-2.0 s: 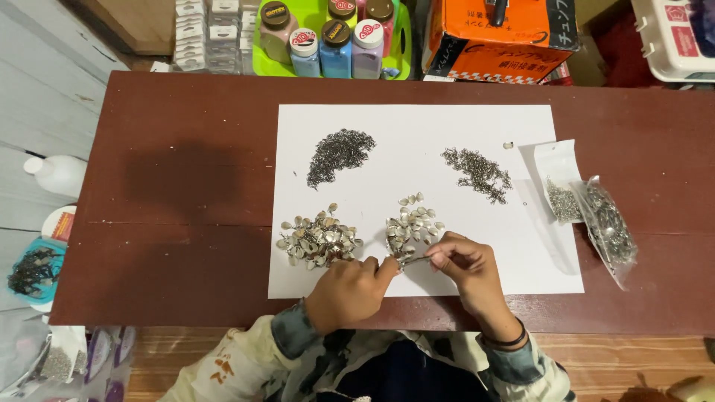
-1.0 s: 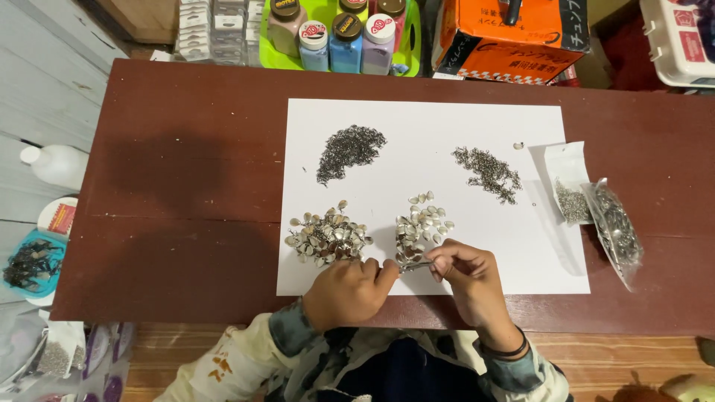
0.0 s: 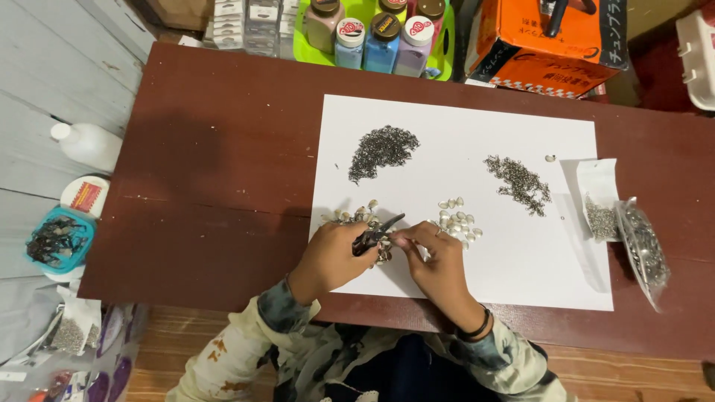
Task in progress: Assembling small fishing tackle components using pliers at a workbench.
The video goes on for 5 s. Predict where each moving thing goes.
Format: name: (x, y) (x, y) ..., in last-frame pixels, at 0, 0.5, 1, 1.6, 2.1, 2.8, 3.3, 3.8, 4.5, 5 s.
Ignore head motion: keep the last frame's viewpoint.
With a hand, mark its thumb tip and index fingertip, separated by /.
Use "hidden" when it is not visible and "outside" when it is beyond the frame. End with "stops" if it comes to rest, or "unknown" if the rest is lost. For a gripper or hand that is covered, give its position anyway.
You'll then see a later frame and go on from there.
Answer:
black-handled pliers: (372, 236) (360, 217) (475, 198) (509, 184) (517, 171) (521, 171) (516, 185) (472, 257) (457, 263) (456, 265)
small dark swivel with ring: hidden hidden hidden hidden (524, 194) (535, 193) (534, 195) (496, 236) (484, 246) (485, 248)
left hand: (374, 246)/(359, 251) (363, 224)/(349, 237) (469, 211)/(456, 213) (502, 192)/(492, 191) (513, 181)/(500, 182) (520, 182)/(502, 187) (523, 189)/(509, 199) (472, 268)/(473, 258) (456, 274)/(456, 262) (455, 276)/(451, 270)
right hand: (394, 239)/(390, 241) (445, 236)/(435, 227) (517, 213)/(530, 196) (513, 196)/(519, 195) (527, 198)/(528, 194) (534, 194)/(537, 190) (535, 196)/(537, 193) (498, 243)/(505, 234) (477, 251)/(485, 246) (479, 253)/(486, 250)

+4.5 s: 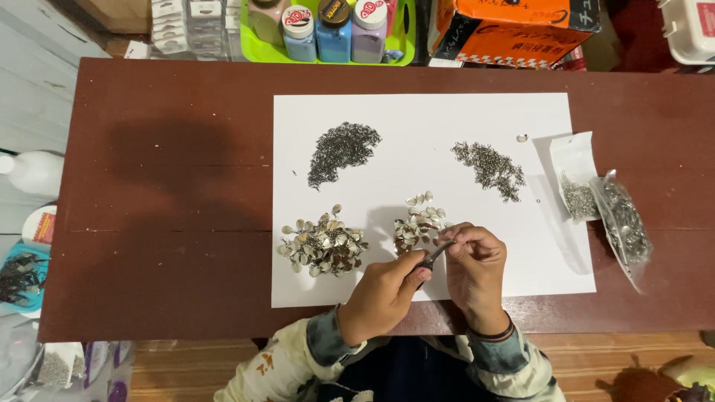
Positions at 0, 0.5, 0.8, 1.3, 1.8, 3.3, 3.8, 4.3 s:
black-handled pliers: (428, 261) (427, 264) (427, 265) (427, 263) (425, 265) (394, 253) (396, 252) (408, 259)
small dark swivel with ring: (455, 241) (456, 243) (453, 246) (451, 244) (446, 247) (408, 226) (410, 226) (429, 236)
left hand: (427, 274)/(427, 260) (426, 276)/(424, 268) (428, 278)/(427, 267) (426, 276)/(423, 265) (424, 275)/(418, 274) (392, 256)/(403, 263) (394, 257)/(404, 263) (407, 262)/(413, 278)
right hand: (448, 247)/(455, 241) (451, 248)/(457, 245) (449, 249)/(454, 245) (447, 250)/(453, 243) (443, 252)/(451, 247) (419, 235)/(413, 233) (432, 229)/(436, 227) (440, 238)/(441, 243)

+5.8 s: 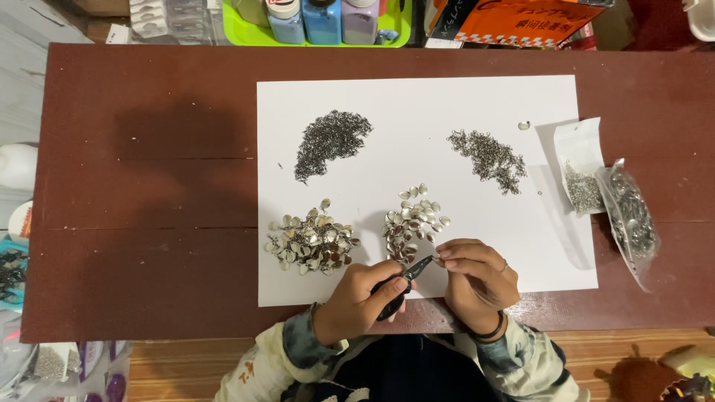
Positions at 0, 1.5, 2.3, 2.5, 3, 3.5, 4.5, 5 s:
black-handled pliers: (406, 277) (407, 262) (406, 268) (403, 263) (405, 261) (403, 268) (346, 264) (337, 235)
small dark swivel with ring: (432, 257) (437, 250) (437, 260) (436, 255) (435, 255) (434, 259) (368, 255) (347, 238)
silver spinner blade: (440, 258) (441, 246) (441, 258) (440, 254) (439, 255) (438, 259) (370, 255) (349, 239)
left hand: (406, 282)/(408, 296) (395, 274)/(394, 266) (381, 271)/(389, 263) (388, 273)/(386, 275) (383, 269)/(391, 259) (391, 279)/(387, 282) (361, 269)/(356, 253) (341, 241)/(331, 246)
right hand: (442, 256)/(445, 265) (440, 247)/(443, 242) (440, 258)/(434, 256) (438, 255)/(433, 253) (438, 257)/(431, 252) (437, 256)/(432, 256) (365, 254)/(364, 250) (348, 237)/(346, 234)

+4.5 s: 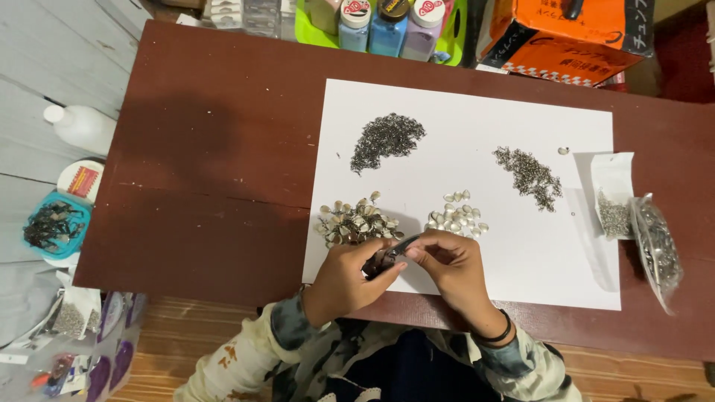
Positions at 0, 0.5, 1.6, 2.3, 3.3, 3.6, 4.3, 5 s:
black-handled pliers: (387, 257) (375, 231) (498, 195) (520, 174) (481, 221) (461, 258) (449, 269) (447, 272)
small dark swivel with ring: (407, 252) (387, 234) hidden hidden hidden hidden hidden hidden
silver spinner blade: (409, 252) (390, 235) hidden hidden hidden hidden hidden hidden
small dark swivel with ring: hidden hidden hidden (530, 182) (515, 199) (488, 235) (474, 253) (477, 257)
left hand: (400, 263)/(398, 248) (379, 238)/(368, 241) (489, 208)/(476, 208) (511, 186)/(499, 184) (483, 226)/(484, 232) (462, 270)/(458, 269) (448, 281)/(449, 275) (447, 285)/(448, 269)
right hand: (404, 251)/(404, 248) (388, 234)/(387, 231) (520, 203)/(535, 186) (532, 184)/(535, 184) (516, 201)/(521, 196) (491, 241)/(496, 235) (470, 260)/(479, 254) (471, 263)/(480, 257)

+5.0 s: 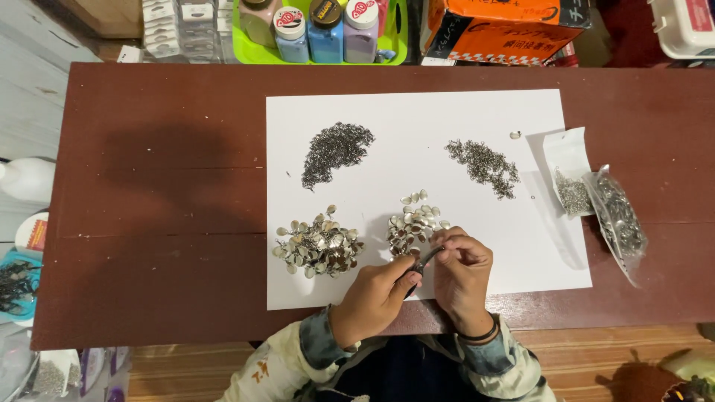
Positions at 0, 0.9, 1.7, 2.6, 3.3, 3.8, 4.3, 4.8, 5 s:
black-handled pliers: (417, 266) (414, 269) (416, 268) (418, 270) (420, 269) (419, 270) (419, 270) (398, 257) (389, 253)
small dark swivel with ring: (442, 247) (438, 250) (440, 249) (445, 249) (446, 252) (444, 252) (444, 252) (422, 234) (408, 229)
left hand: (417, 279)/(418, 262) (415, 278)/(410, 283) (415, 277)/(409, 278) (417, 279)/(413, 276) (417, 278)/(408, 284) (417, 278)/(408, 285) (417, 278)/(407, 286) (398, 265)/(390, 280) (389, 260)/(386, 275)
right hand: (438, 253)/(445, 246) (435, 256)/(443, 251) (436, 253)/(442, 247) (439, 255)/(447, 249) (440, 258)/(448, 252) (439, 257)/(446, 251) (439, 258)/(448, 253) (434, 245)/(438, 229) (434, 249)/(429, 233)

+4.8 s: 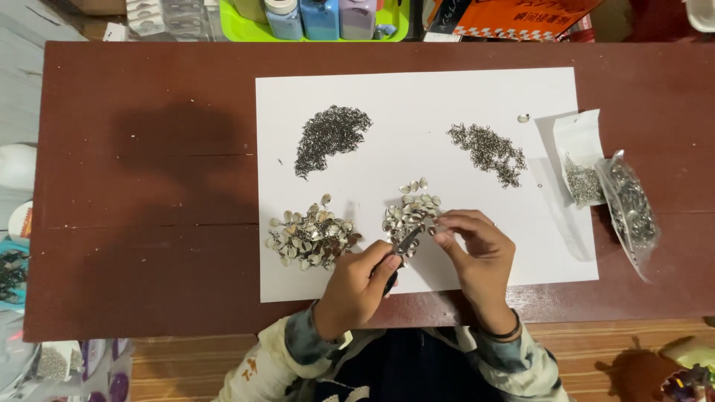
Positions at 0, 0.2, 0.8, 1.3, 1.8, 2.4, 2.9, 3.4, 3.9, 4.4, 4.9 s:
black-handled pliers: (397, 251) (387, 246) (389, 245) (389, 245) (391, 247) (392, 248) (395, 256) (397, 266) (399, 268) stops
small dark swivel with ring: (422, 227) (407, 221) (410, 220) (409, 221) (413, 222) (414, 221) (421, 231) (425, 241) (426, 245) stops
silver spinner blade: hidden hidden hidden (431, 222) (428, 223) (426, 226) (441, 231) (436, 247) (435, 251) (435, 257) (437, 257)
left hand: (396, 259)/(387, 275) (386, 254)/(384, 270) (385, 247)/(388, 263) (385, 247)/(388, 262) (386, 248)/(388, 264) (388, 247)/(389, 265) (395, 257)/(396, 276) (397, 265)/(398, 285) (399, 267)/(397, 290) (403, 269)/(399, 296) (403, 270)/(397, 298)
right hand: (435, 238)/(439, 222) (434, 241)/(429, 224) (418, 220)/(417, 218) (437, 221)/(435, 217) (426, 231)/(429, 216) (432, 227)/(430, 220) (441, 230)/(444, 235) (434, 241)/(441, 254) (435, 244)/(440, 259) (431, 247)/(436, 267) (439, 246)/(441, 266)

